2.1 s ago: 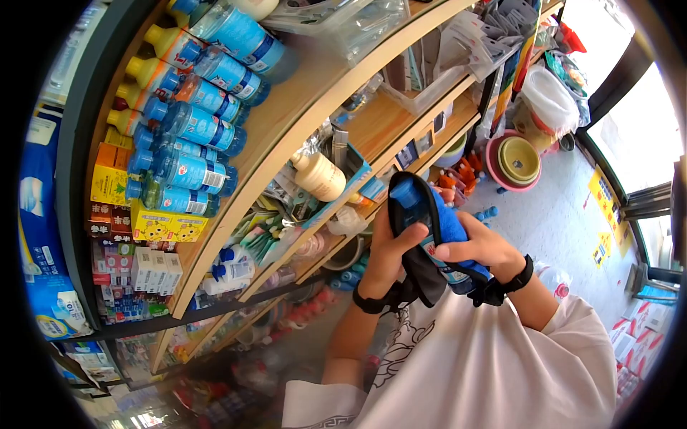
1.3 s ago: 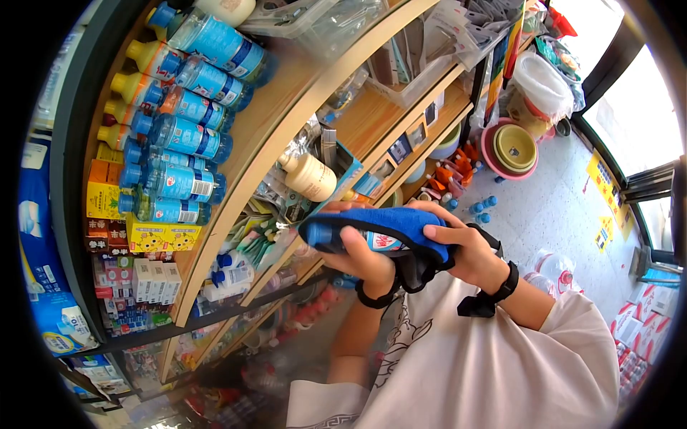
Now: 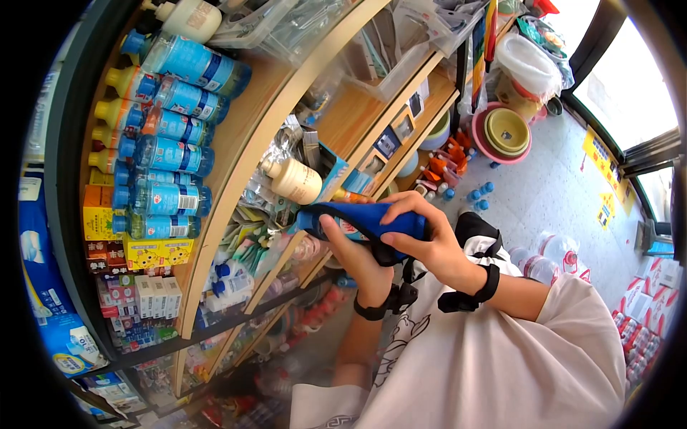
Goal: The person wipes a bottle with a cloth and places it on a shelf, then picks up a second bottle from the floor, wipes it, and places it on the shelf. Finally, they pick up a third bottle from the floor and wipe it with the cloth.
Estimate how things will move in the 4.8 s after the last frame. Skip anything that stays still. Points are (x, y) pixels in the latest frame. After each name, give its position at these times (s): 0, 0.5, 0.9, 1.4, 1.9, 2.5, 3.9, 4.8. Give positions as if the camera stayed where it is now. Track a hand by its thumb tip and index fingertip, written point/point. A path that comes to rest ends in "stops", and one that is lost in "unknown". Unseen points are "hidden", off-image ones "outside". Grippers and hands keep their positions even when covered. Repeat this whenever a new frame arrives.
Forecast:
blue and dark gray cloth: (384, 223) (408, 200) (422, 213) (409, 189) (436, 202) (435, 203) (474, 178) (465, 168)
blue-capped bottle with blue label: (349, 224) (385, 223) (376, 201) (383, 219) (386, 188) (416, 203) (385, 202) (182, 140)
left hand: (320, 217)/(346, 199) (377, 228)/(350, 191) (363, 195)/(328, 173) (417, 215)/(355, 187) (400, 203)/(359, 178) (417, 226)/(396, 181) (420, 231)/(400, 202) (204, 129)/(185, 137)
right hand: (389, 237)/(387, 216) (438, 184)/(427, 184) (415, 211)/(425, 193) (439, 187)/(435, 192) (422, 217)/(440, 193) (427, 201)/(417, 186) (498, 192)/(496, 172) (485, 157)/(468, 143)

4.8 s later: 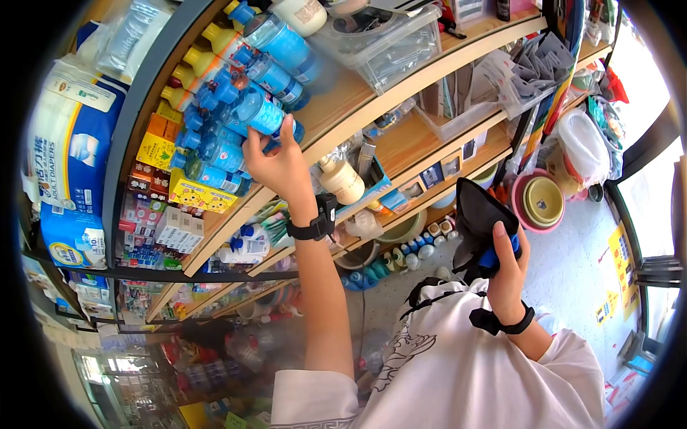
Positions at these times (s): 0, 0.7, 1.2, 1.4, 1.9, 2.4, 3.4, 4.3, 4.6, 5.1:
blue and dark gray cloth: (482, 227) (473, 220) (478, 216) (476, 216) (476, 218) (489, 220) (549, 304) (517, 286) stops
blue-capped bottle with blue label: (261, 113) (253, 127) (250, 125) (246, 128) (241, 137) (244, 145) stops
left hand: (287, 115)/(268, 115) (282, 125)/(242, 133) (280, 124)/(242, 133) (278, 127)/(238, 135) (271, 131)/(233, 142) (274, 131)/(232, 146) (493, 252)/(499, 237) (519, 237)/(513, 226) (520, 248)/(512, 241) (511, 253)/(514, 245)
right hand: (500, 225)/(493, 208) (481, 221)/(481, 205) (481, 209)/(482, 194) (482, 213)/(485, 199) (483, 216)/(484, 204) (497, 216)/(498, 206) (569, 293)/(560, 291) (524, 286)/(519, 287) stops

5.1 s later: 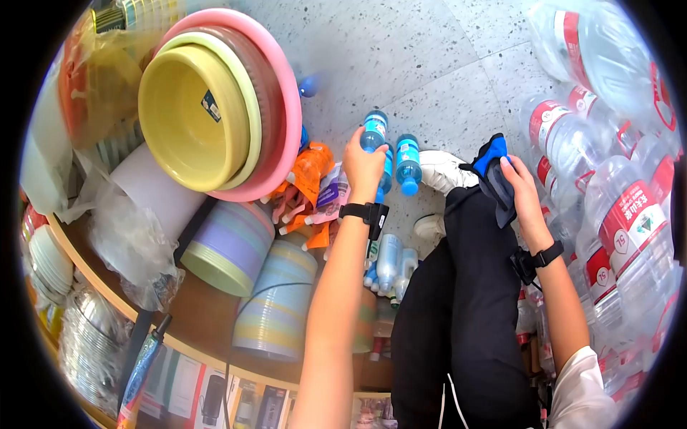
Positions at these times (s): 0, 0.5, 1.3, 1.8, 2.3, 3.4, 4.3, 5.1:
blue and dark gray cloth: (494, 175) (483, 186) (476, 193) (469, 203) (408, 408) hidden hidden hidden
blue-capped bottle with blue label: (361, 217) (361, 217) (359, 212) (362, 213) (382, 344) hidden hidden hidden
left hand: (385, 143)/(362, 127) (348, 176)/(338, 168) (364, 220)/(343, 221) (368, 218)/(350, 220) (389, 373)/(356, 363) unknown
right hand: (505, 156)/(496, 160) (493, 167)/(487, 169) (479, 178)/(477, 176) (467, 191)/(471, 184) (409, 411)/(418, 402) unknown

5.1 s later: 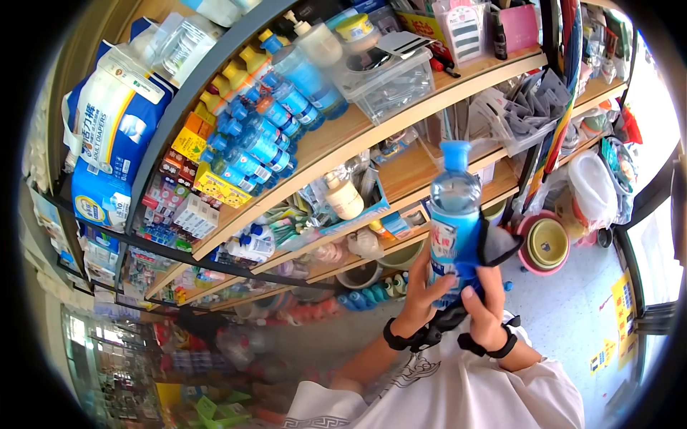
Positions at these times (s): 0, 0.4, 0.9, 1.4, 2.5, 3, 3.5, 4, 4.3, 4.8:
blue and dark gray cloth: (485, 252) (527, 216) (484, 253) (483, 246) (468, 293) (518, 263) (504, 261) (507, 240) (508, 235) (479, 264)
blue-capped bottle with blue label: (454, 227) (489, 260) (457, 236) (461, 235) (455, 245) (473, 269) (473, 252) (475, 262) (476, 262) (452, 224)
left hand: (452, 276)/(443, 230) (467, 316)/(467, 257) (451, 283)/(441, 240) (467, 313)/(446, 239) (437, 273)/(461, 260) (457, 303)/(474, 268) (472, 287)/(458, 240) (469, 293)/(460, 249) (472, 296)/(463, 251) (449, 256)/(446, 226)
right hand: (468, 287)/(465, 251) (545, 259)/(530, 206) (507, 278)/(478, 236) (479, 252)/(485, 211) (472, 306)/(470, 295) (523, 247)/(530, 225) (503, 256)/(509, 231) (519, 231)/(517, 206) (504, 236)/(503, 205) (466, 272)/(480, 236)

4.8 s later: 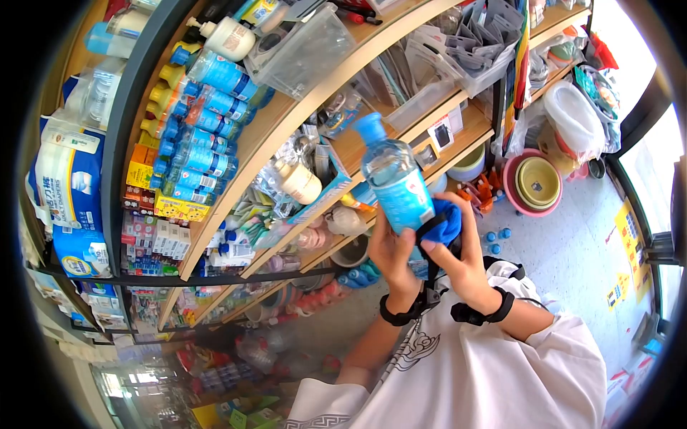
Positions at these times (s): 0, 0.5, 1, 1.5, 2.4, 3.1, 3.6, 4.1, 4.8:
blue and dark gray cloth: (442, 228) (435, 242) (431, 249) (455, 228) (442, 223) (447, 244) (427, 245) (398, 265) (398, 256)
blue-capped bottle with blue label: (399, 188) (398, 199) (397, 206) (377, 246) (406, 272) (163, 240) (136, 205) (141, 178) (141, 167)
left hand: (403, 226)/(396, 191) (381, 249)/(406, 201) (399, 226)/(410, 184) (352, 271)/(374, 201) (456, 265)/(411, 228) (145, 224)/(165, 220) (124, 187)/(136, 186) (136, 152)/(144, 163) (138, 172)/(135, 142)
right hand: (427, 242)/(439, 195) (414, 258)/(437, 202) (418, 265)/(434, 207) (458, 228)/(450, 201) (444, 225)/(437, 239) (448, 221)/(435, 233) (421, 236)/(414, 240) (390, 266)/(388, 259) (391, 254)/(387, 249)

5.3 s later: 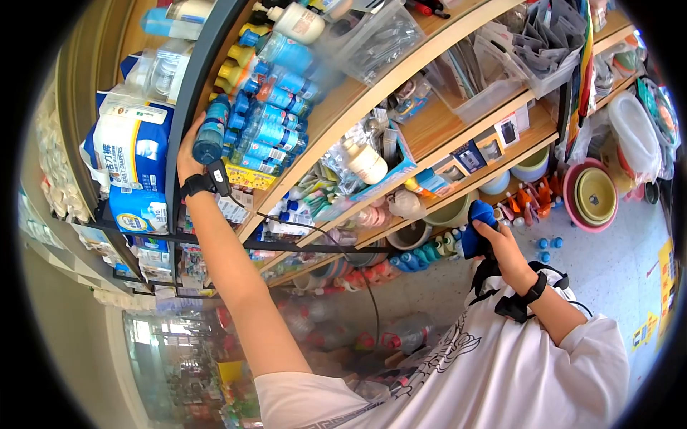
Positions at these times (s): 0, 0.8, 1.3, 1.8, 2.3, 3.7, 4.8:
blue and dark gray cloth: (479, 228) (506, 212) (514, 209) (511, 210) (508, 208) (511, 208) (516, 204)
blue-capped bottle with blue label: (211, 131) (212, 133) (212, 133) (212, 135) (212, 133) (210, 117) (238, 78)
left hand: (205, 130)/(205, 110) (202, 142)/(200, 124) (208, 146)/(199, 131) (204, 152)/(198, 137) (199, 153)/(196, 139) (229, 113)/(200, 111) (256, 80)/(223, 68)
right hand: (478, 218)/(474, 221) (507, 200)/(500, 205) (516, 197)/(508, 201) (515, 197)/(508, 202) (511, 196)/(504, 200) (516, 195)/(509, 199) (519, 192)/(514, 193)

